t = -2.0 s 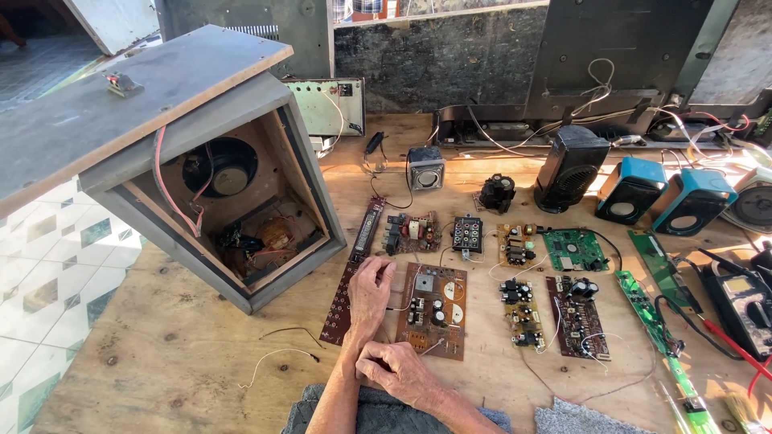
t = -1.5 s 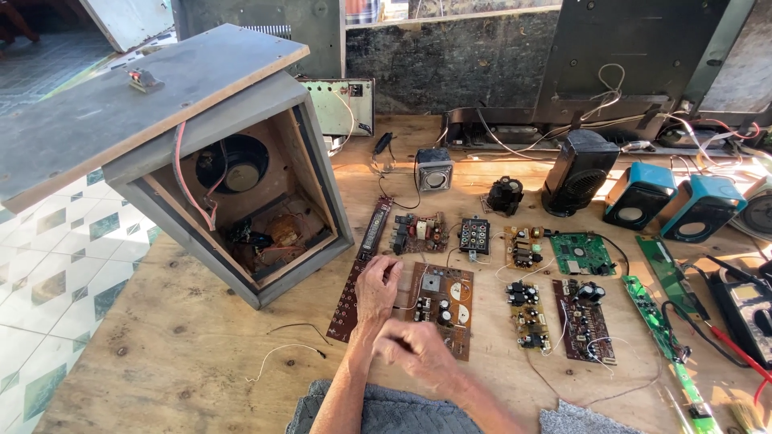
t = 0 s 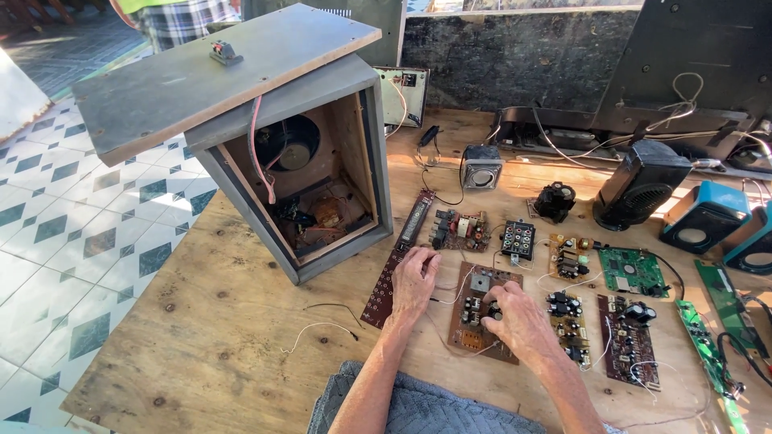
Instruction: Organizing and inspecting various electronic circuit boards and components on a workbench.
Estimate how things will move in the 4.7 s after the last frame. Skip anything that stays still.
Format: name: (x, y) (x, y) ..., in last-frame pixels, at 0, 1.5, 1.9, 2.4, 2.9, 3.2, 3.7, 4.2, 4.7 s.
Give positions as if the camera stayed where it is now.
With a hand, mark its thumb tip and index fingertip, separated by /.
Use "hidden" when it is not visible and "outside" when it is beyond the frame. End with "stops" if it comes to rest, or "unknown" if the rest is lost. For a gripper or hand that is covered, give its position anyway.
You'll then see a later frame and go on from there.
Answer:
left hand: (438, 257)/(436, 260) (419, 267)/(411, 249) (403, 266)/(404, 254) (396, 264)/(395, 245) (401, 264)/(404, 246) (406, 262)/(407, 245) stops

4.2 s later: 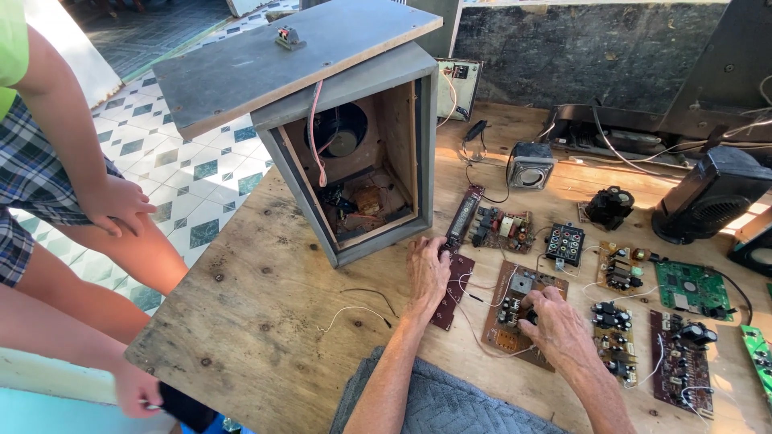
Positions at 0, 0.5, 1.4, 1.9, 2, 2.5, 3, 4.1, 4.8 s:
right hand: (521, 323)/(526, 306) (525, 326)/(526, 313) (525, 324)/(526, 312) (532, 324)/(537, 304) (531, 326)/(532, 304) (530, 329)/(531, 307) (665, 315)/(665, 319) (636, 310)/(639, 312) (537, 314)/(535, 301)

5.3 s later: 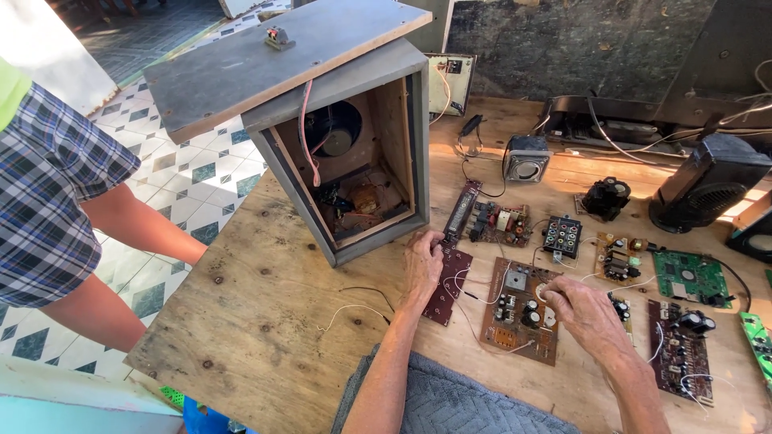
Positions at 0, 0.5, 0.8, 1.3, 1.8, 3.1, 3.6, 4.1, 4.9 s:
left hand: (437, 248)/(442, 239) (440, 247)/(443, 239) (438, 245)/(442, 238) (434, 251)/(443, 238) (433, 251)/(443, 238) (490, 245)/(497, 237) (506, 264)/(509, 258) stops
right hand: (544, 292)/(543, 299) (551, 331)/(557, 295) (553, 335)/(553, 298) (557, 334)/(563, 296) (556, 331)/(566, 298) (553, 328)/(564, 298) (550, 326)/(564, 308) (549, 303)/(557, 283) (547, 321)/(560, 297)

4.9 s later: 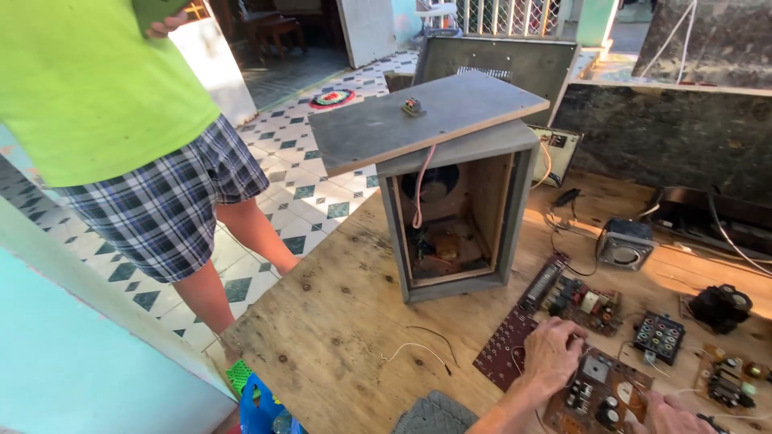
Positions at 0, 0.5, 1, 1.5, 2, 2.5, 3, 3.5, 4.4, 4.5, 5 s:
thin white wire lead of the brown circuit board: (569, 374) (569, 374) (569, 374) (569, 374) (579, 358) (581, 357) (579, 358) (578, 356) (577, 362) stops
left hand: (581, 342)/(584, 339) (581, 341)/(583, 335) (576, 333)/(582, 330) (578, 334)/(582, 328) (591, 345)/(582, 340) (591, 345)/(582, 341) (592, 342)/(582, 340) (580, 339)/(580, 339) (574, 363)/(580, 350) stops
right hand: (620, 424)/(641, 402) (605, 397)/(626, 380) (635, 419)/(647, 405) (616, 401)/(621, 394) (668, 413)/(668, 413) outside (631, 405)/(631, 405) (630, 405)/(628, 406) (623, 404)/(620, 398) (621, 402)/(618, 397) (611, 395)/(610, 386)

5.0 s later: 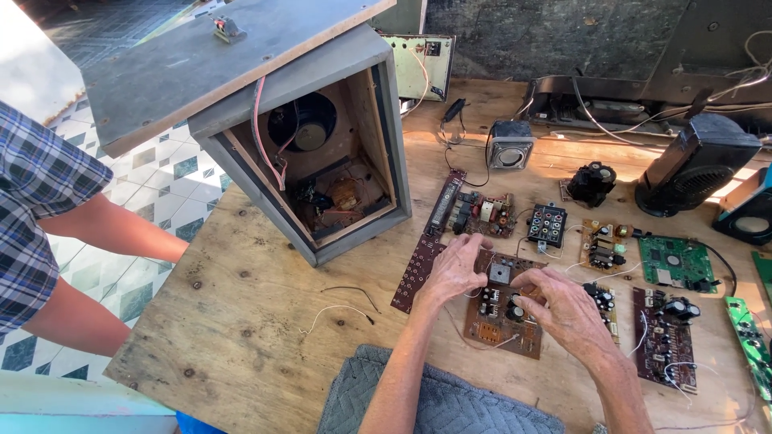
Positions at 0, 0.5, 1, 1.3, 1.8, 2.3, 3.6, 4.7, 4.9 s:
thin white wire lead of the brown circuit board: (485, 280) (486, 276) (484, 278) (484, 267) (484, 257) (480, 249) (510, 267) (484, 245) (485, 243)
left hand: (480, 280)/(486, 249) (476, 260)/(484, 246) (472, 264)/(495, 260) (480, 271)/(485, 259) (471, 266)/(483, 249) (470, 253)/(484, 240) (513, 269)/(511, 271) (480, 239)/(483, 239) (482, 239)/(485, 239)
right hand: (517, 301)/(515, 291) (507, 305)/(509, 301) (505, 311)/(508, 300) (506, 312)/(509, 300) (506, 311)/(510, 302) (505, 310)/(508, 301) (523, 279)/(523, 273) (495, 251)/(498, 249) (498, 252)/(500, 251)

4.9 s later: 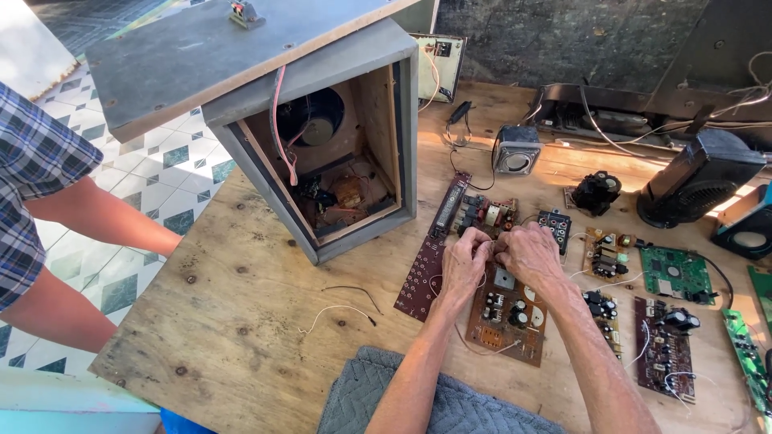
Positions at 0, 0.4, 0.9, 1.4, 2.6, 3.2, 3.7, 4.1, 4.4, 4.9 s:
right hand: (502, 257)/(503, 256) (503, 255)/(507, 253) (503, 256)/(508, 253) (500, 258)/(507, 252) (500, 260)/(512, 260) (501, 255)/(514, 255) (502, 257)/(512, 255) (499, 255)/(514, 254) (499, 252)/(510, 252) (499, 242)/(503, 241)

